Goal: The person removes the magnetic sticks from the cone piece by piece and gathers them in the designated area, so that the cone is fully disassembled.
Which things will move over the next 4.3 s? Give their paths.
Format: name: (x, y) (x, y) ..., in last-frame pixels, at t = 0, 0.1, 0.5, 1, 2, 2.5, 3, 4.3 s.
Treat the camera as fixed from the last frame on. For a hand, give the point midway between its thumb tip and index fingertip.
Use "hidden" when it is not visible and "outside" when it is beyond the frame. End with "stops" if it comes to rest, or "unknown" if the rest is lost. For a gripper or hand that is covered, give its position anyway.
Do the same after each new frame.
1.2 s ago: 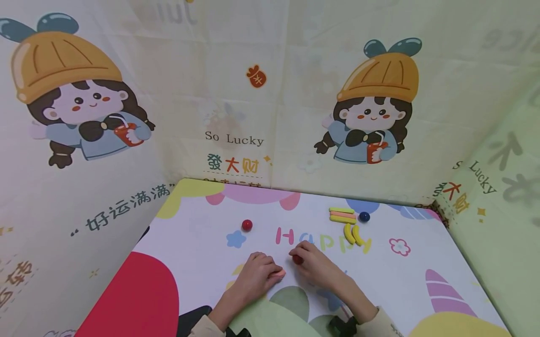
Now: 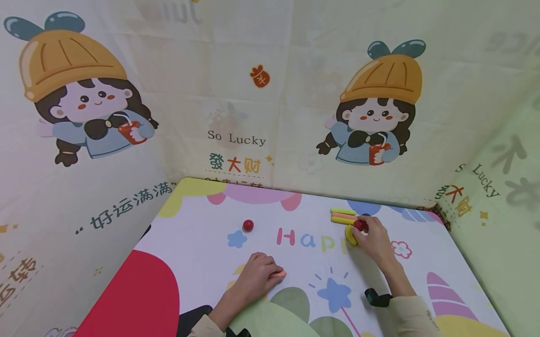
red magnetic ball: (359, 226) (363, 225) (374, 226) stops
left hand: (284, 278) (284, 278) (284, 278) (284, 278) (283, 277) (283, 276) (284, 275) (264, 266)
right hand: (358, 226) (362, 226) (373, 227) (377, 227) (376, 226) (377, 225) (378, 220) (329, 236)

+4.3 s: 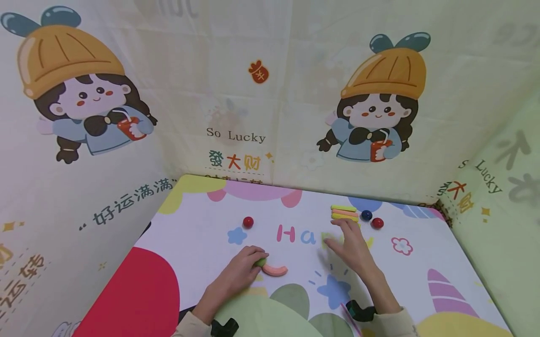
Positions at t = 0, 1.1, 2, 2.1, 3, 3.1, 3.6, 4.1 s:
pink curved magnetic stick: (274, 271) (285, 270) (285, 269) (288, 269) (294, 261) (296, 256) hidden hidden
green magnetic ball: (262, 261) (276, 265) stops
left hand: (265, 264) (280, 267) stops
right hand: (330, 234) (284, 274) (284, 273) (286, 273) (293, 266) (295, 261) (310, 242) (320, 234)

